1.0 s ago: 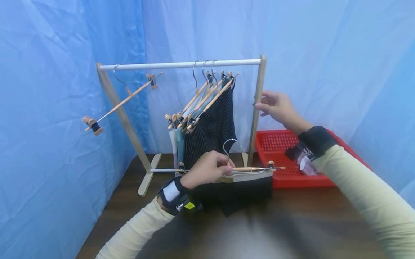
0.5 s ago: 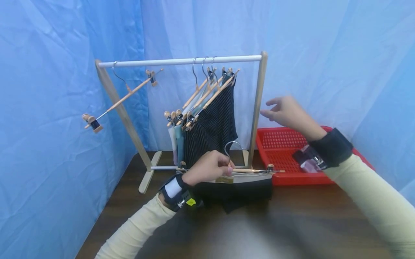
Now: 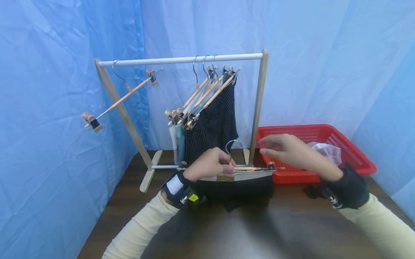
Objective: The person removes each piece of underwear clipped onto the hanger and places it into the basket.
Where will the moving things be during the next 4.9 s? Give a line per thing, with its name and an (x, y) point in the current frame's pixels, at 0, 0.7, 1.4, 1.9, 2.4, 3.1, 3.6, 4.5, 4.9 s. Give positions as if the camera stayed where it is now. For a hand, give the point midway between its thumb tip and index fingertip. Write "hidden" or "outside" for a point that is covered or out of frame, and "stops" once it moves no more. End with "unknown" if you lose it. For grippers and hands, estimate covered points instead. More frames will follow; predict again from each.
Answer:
wooden clip hanger: (233, 168) (232, 167) (237, 166) (242, 169) (245, 172) (245, 175) (246, 172) (250, 163) (249, 164)
black underwear with beige waistband: (232, 190) (233, 189) (237, 190) (242, 193) (241, 204) (236, 204) (235, 205) (218, 220) (216, 223)
left hand: (232, 169) (231, 168) (236, 168) (241, 172) (245, 175) (245, 178) (247, 174) (249, 167) (249, 167)
right hand: (256, 149) (262, 166) (266, 163) (271, 163) (273, 165) (268, 157) (266, 143) (227, 207) (219, 217)

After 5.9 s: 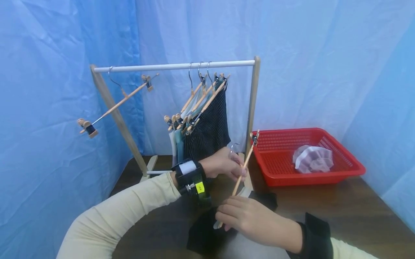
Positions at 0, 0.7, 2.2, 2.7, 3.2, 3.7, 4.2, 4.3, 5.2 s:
wooden clip hanger: (244, 166) (247, 168) (241, 145) (203, 147) (186, 153) (184, 150) stops
black underwear with beige waistband: (207, 232) (208, 233) (218, 226) (224, 219) (222, 221) (222, 221) (224, 216) (224, 216) (287, 135)
left hand: (244, 172) (247, 173) (241, 146) (205, 148) (188, 155) (186, 152) stops
right hand: (215, 225) (214, 226) (220, 205) (234, 195) (222, 214) (223, 216) (230, 207) (230, 202) (284, 124)

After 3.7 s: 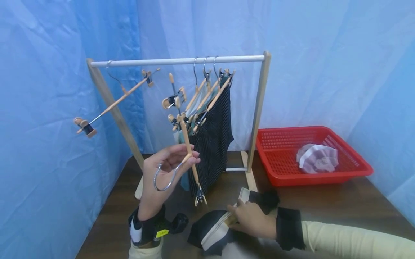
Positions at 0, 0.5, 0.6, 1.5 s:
black underwear with beige waistband: (226, 223) (229, 218) (229, 218) (296, 136)
right hand: (227, 218) (235, 208) (234, 203) (293, 124)

